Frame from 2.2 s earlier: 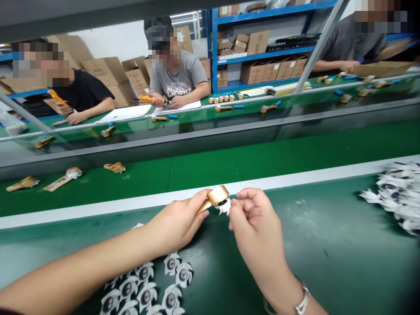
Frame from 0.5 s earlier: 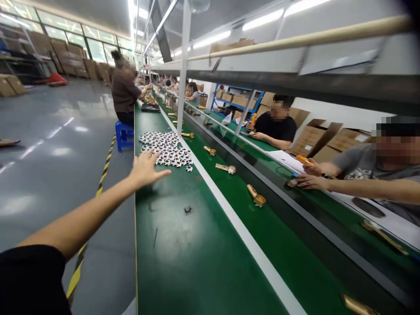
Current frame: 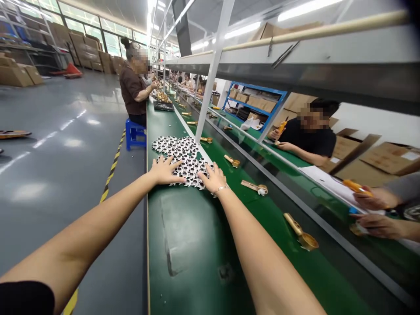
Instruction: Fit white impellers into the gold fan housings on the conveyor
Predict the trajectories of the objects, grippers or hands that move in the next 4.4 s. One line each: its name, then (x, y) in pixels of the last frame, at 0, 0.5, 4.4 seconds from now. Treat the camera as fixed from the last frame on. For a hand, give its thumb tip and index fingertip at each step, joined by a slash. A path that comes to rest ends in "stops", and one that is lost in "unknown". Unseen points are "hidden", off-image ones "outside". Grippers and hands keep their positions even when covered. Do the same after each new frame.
batch of white impellers: (188, 172) (194, 200) hidden
left hand: (183, 177)/(180, 161) (200, 221)/(194, 188) unknown
right hand: (203, 177)/(206, 168) (208, 208)/(209, 193) unknown

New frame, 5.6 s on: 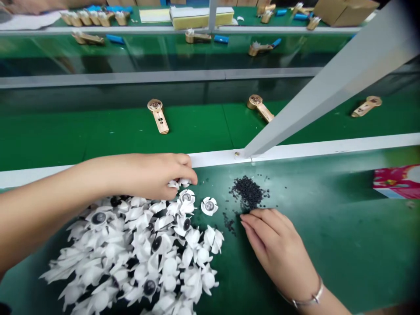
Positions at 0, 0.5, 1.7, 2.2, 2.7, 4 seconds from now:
gold fan housing: (158, 116) (158, 116) hidden (185, 133) (184, 144) (153, 156)
white impeller: (180, 183) (174, 185) hidden outside outside (9, 175)
left hand: (172, 187)/(193, 188) (179, 207)/(192, 180) unknown
right hand: (249, 224)/(242, 219) (217, 204)/(210, 214) unknown

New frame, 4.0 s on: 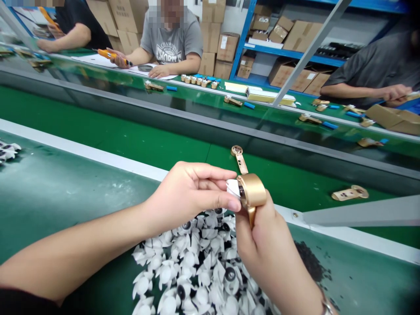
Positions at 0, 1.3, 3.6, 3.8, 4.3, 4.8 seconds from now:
gold fan housing: (252, 193) (187, 154) stops
gold fan housing: (240, 159) (240, 159) hidden (248, 182) (256, 190) (253, 193)
white impeller: hidden (214, 181) (206, 143) (230, 178) (237, 187) (235, 187)
left hand: (242, 207)/(241, 178) (216, 191)/(214, 179) (215, 158)/(205, 137) (235, 198)/(230, 172) (243, 208)/(239, 180) (242, 199)/(240, 182)
right hand: (245, 208)/(239, 190) (297, 266)/(289, 262) unknown

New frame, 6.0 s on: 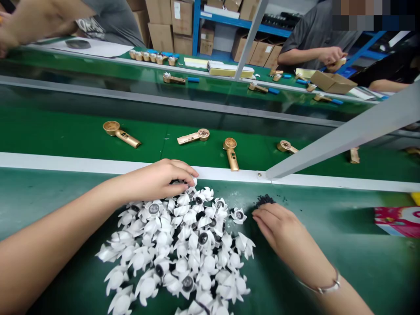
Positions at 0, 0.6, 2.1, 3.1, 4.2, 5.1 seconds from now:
gold fan housing: (194, 136) (194, 136) hidden (185, 204) (184, 213) (218, 160)
white impeller: (189, 185) (187, 184) (119, 113) (179, 176) (177, 193) (222, 147)
left hand: (186, 186)/(194, 189) (186, 192)/(198, 184) (134, 124)/(124, 114) (179, 198)/(194, 164) (176, 214)/(198, 186) (171, 177)/(165, 152)
right hand: (257, 217)/(252, 216) (206, 183)/(205, 190) (155, 134)/(158, 120) (202, 204)/(203, 136) (198, 219)/(209, 144) (218, 161)/(245, 107)

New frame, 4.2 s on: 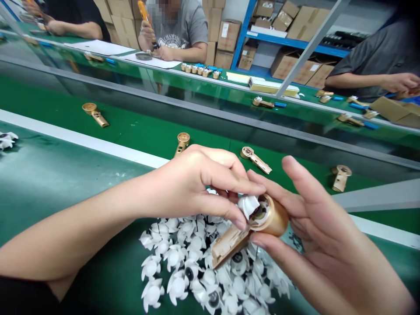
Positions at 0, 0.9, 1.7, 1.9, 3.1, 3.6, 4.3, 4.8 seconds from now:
gold fan housing: (253, 227) (281, 181) (171, 141) stops
gold fan housing: (255, 159) (255, 159) (255, 159) (255, 159) (255, 159) (252, 162) (248, 165) (259, 172)
white impeller: (249, 206) (282, 167) hidden hidden hidden hidden hidden hidden
white impeller: hidden hidden (201, 197) (201, 195) (247, 202) (208, 108) (233, 165) (235, 172)
left hand: (245, 226)/(278, 206) (240, 188)/(230, 162) (198, 199)/(202, 198) (199, 197)/(200, 196) (255, 232)/(250, 203) (205, 103)/(206, 108) (249, 182)/(234, 161) (254, 191)/(233, 167)
right hand: (256, 237)/(285, 165) (277, 181)/(318, 133) (304, 237)/(295, 235) (299, 234)/(298, 248) (263, 213)/(257, 213) unknown

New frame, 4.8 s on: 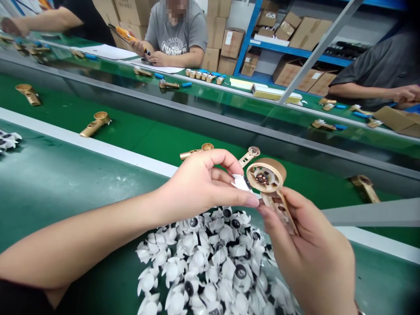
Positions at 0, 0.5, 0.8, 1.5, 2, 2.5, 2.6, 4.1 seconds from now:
gold fan housing: (270, 187) (259, 190) (254, 192) (268, 167) (258, 166) stops
white impeller: hidden hidden hidden (218, 198) (212, 193) (239, 191) (246, 199) (198, 89)
left hand: (262, 205)/(239, 177) (263, 209)/(232, 174) (259, 208)/(233, 175) (215, 206)/(228, 197) (216, 201)/(219, 194) (249, 207)/(244, 190) (255, 215)/(252, 195) (205, 105)/(207, 85)
right hand: (267, 208)/(270, 192) (268, 211)/(264, 187) (269, 212)/(264, 185) (264, 178)/(272, 164) (325, 285)/(317, 280) (314, 279)/(309, 285) (313, 271)/(310, 277) (210, 132)/(213, 119)

